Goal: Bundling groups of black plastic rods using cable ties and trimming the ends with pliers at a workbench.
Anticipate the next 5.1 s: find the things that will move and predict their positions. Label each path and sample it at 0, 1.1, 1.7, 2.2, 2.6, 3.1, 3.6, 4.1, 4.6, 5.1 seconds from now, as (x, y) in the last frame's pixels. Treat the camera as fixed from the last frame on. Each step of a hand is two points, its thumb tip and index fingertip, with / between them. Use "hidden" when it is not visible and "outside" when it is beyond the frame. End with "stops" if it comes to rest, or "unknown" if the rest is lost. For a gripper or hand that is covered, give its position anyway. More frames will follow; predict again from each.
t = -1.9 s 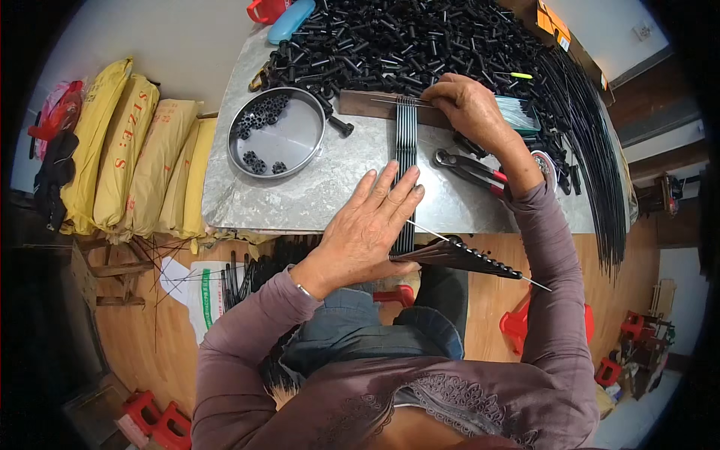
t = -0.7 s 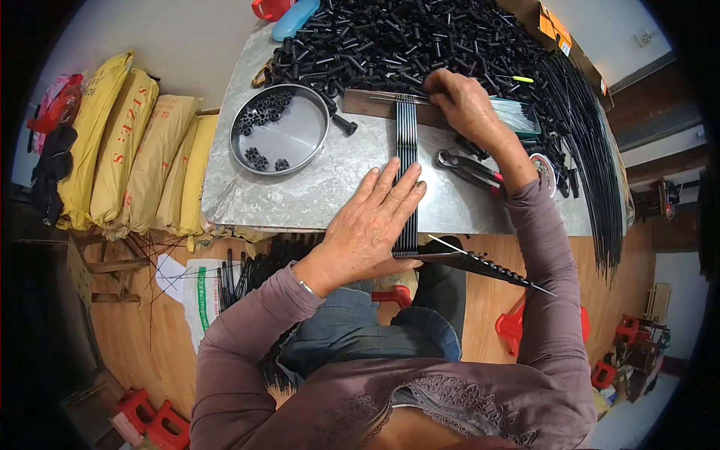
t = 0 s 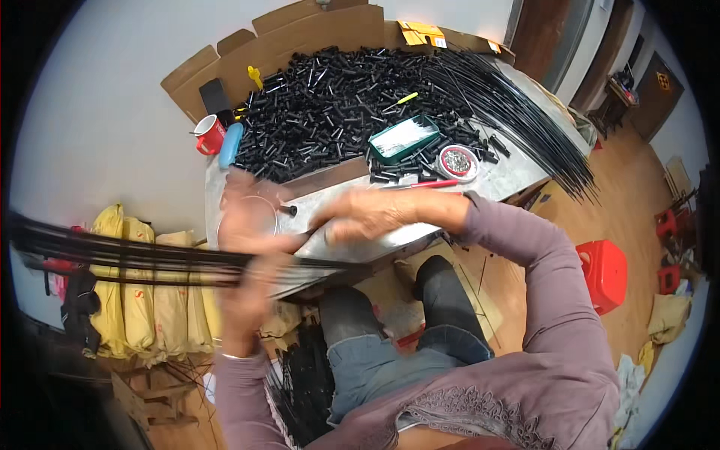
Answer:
bundle of black rods threaded with wire: (225, 268) (374, 348) (379, 286) (400, 292) (437, 332) (419, 335) (418, 330) (416, 334) (414, 321) (417, 305)
left hand: (290, 260)/(295, 241) (397, 335)/(395, 343) (392, 302)/(398, 296) (410, 292)/(418, 286) (402, 286)/(429, 287) (416, 288)/(402, 264) (408, 282)/(415, 271) (418, 296)/(422, 274) (383, 262)/(388, 246) (280, 110)/(273, 106)
right hand: (331, 244)/(311, 232) (408, 354)/(389, 344) (395, 354)/(395, 348) (418, 362)/(410, 356) (522, 242)/(398, 255) (433, 268)/(429, 261) (432, 266)/(432, 264) (439, 318)/(420, 304) (403, 302)/(389, 305) (406, 287)/(393, 288)

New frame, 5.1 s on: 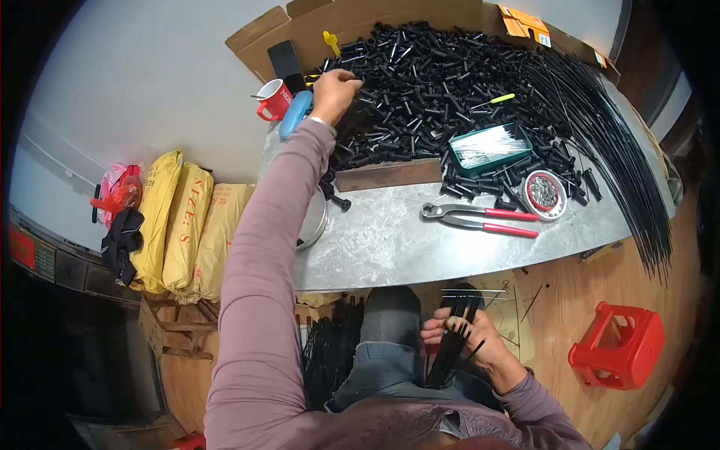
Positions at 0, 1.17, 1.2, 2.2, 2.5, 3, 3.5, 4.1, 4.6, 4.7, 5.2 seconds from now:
bundle of black rods threaded with wire: (452, 341) (451, 343) (452, 345) (435, 378) stops
black plastic tubular runner: hidden (379, 95) (379, 95) (403, 301) (408, 299) (409, 300) (406, 299) (407, 300) (407, 302) (405, 303) (386, 305)
left hand: (361, 83)/(354, 77) (381, 109)/(372, 96) (382, 108)/(369, 97) (425, 308)/(431, 295) (432, 304)/(436, 291) (437, 304)/(437, 289) (437, 303)/(437, 288) (435, 303)/(435, 289) (437, 306)/(435, 296) (436, 306)/(436, 298) (416, 310)/(420, 297)
right hand: (449, 319)/(436, 314) (446, 323)/(436, 320) (446, 325)/(435, 321) (439, 345)/(425, 331) (447, 341)/(433, 326) (445, 342)/(432, 325) (446, 342)/(435, 337) (445, 343)/(434, 337) (442, 341)/(432, 336) stops

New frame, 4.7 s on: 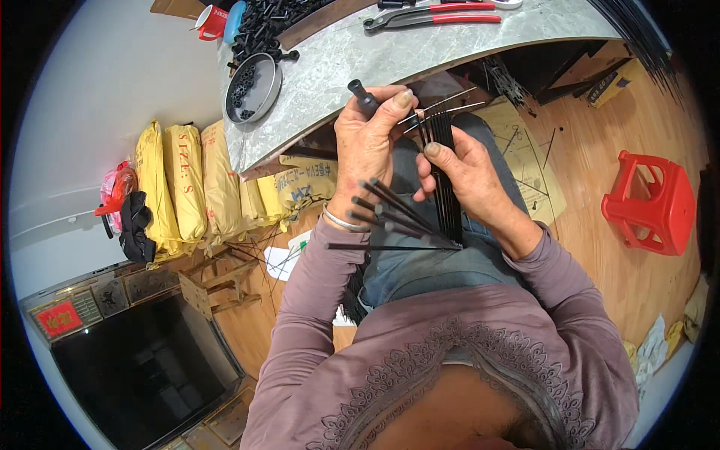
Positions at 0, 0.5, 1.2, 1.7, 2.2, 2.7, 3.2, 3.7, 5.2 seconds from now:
bundle of black rods threaded with wire: (446, 189) (442, 187) (438, 186) (435, 189) (432, 189) (430, 189) (431, 190) stops
black plastic tubular runner: (367, 103) (354, 120) (372, 130) (372, 130) (370, 130) (369, 131) (358, 144) (345, 130) (398, 94)
left hand: (401, 96)/(402, 92) (384, 110)/(393, 107) (405, 129)/(397, 116) (397, 129)/(395, 113) (392, 130)/(394, 114) (386, 135)/(390, 115) (395, 141)/(389, 129) (358, 124)/(383, 114) (392, 85)/(408, 65)
right hand: (428, 145)/(418, 144) (424, 144)/(414, 141) (418, 158)/(417, 160) (413, 160)/(409, 156) (409, 165)/(416, 163) (408, 163)/(429, 171) (408, 167)/(413, 145) (410, 154)/(409, 123) (416, 138)/(416, 136)

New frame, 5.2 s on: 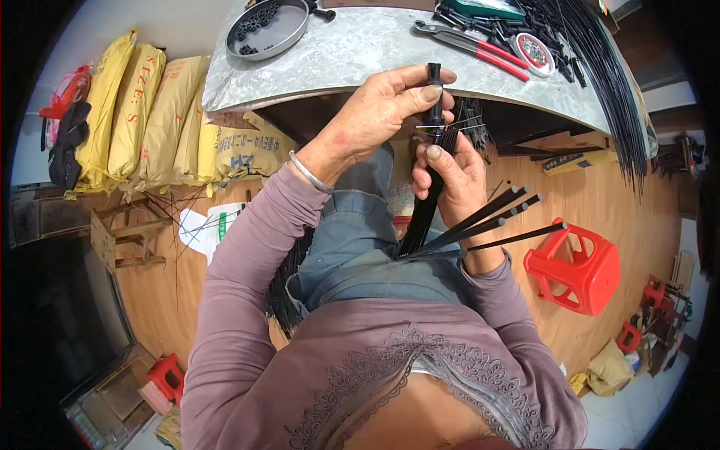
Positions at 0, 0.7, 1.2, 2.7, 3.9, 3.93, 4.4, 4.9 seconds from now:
bundle of black rods threaded with wire: (425, 202) (425, 205) (433, 200) (432, 208) (433, 194) (433, 194) (431, 191) (431, 187)
left hand: (440, 90)/(451, 80) (426, 92)/(441, 88) (428, 123)/(423, 108) (427, 141)/(432, 109) (454, 139)/(442, 113) (454, 140)/(442, 115) (457, 138)/(450, 115) (454, 134)/(444, 110)
right hand: (431, 145)/(425, 143) (428, 147)/(422, 131) (426, 145)/(418, 139) (438, 157)/(420, 140) (441, 146)/(437, 160) (442, 146)/(436, 160) (428, 149)/(444, 164) (436, 148)/(442, 166)

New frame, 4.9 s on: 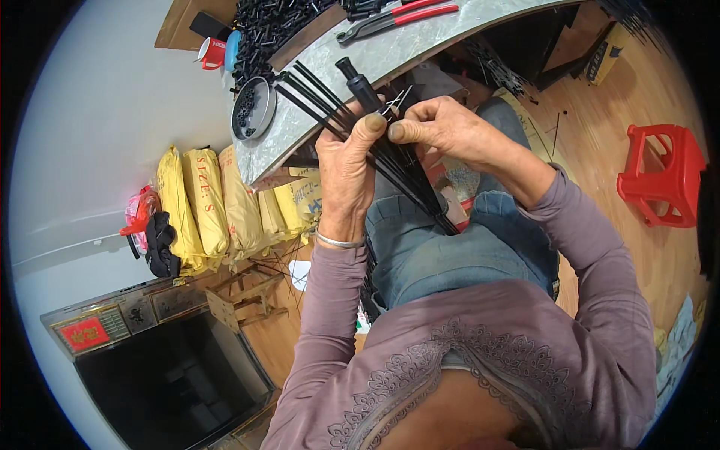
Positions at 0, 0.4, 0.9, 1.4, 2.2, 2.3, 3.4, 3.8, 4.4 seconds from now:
black plastic tubular runner: (362, 88) (367, 81) (368, 82) (371, 81) (365, 88) (365, 87) (364, 86) (347, 91) (348, 91)
left hand: (378, 116)/(374, 99) (380, 105)/(378, 91) (372, 106)/(382, 96) (380, 109)/(382, 96) (361, 110)/(391, 100) (362, 109)/(392, 99) (350, 104)/(394, 101) (345, 106)/(376, 99) (347, 109)/(369, 100)
right hand: (388, 133)/(415, 141) (387, 128)/(418, 139) (393, 130)/(417, 140) (395, 133)/(423, 139) (388, 135)/(400, 133) (387, 135)/(399, 131) (385, 133)/(378, 113) (373, 130)/(388, 112) (379, 131)/(391, 137)

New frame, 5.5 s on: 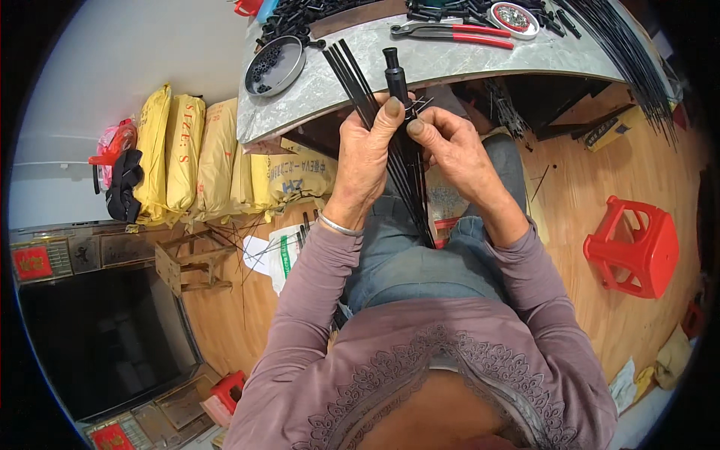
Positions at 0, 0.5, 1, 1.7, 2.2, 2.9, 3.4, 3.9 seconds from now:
bundle of black rods threaded with wire: (405, 169) (403, 174) (398, 175) (394, 175) (398, 174) (403, 178) (414, 183) (394, 181)
black plastic tubular runner: (396, 80) (396, 88) (385, 85) (380, 85) (385, 87) (379, 86) (387, 88) (364, 100)
left hand: (395, 102)/(406, 100) (392, 109)/(404, 102) (374, 105)/(404, 104) (366, 100)/(400, 101) (372, 103)/(408, 107) (377, 102)/(405, 96) (386, 107)/(412, 115) (363, 113)/(391, 123)
right hand: (408, 124)/(415, 138) (404, 130)/(419, 147) (397, 132)/(415, 148) (392, 134)/(408, 141) (393, 139)/(406, 132) (407, 127)/(419, 104) (416, 120)/(425, 126) (458, 47)/(465, 35)

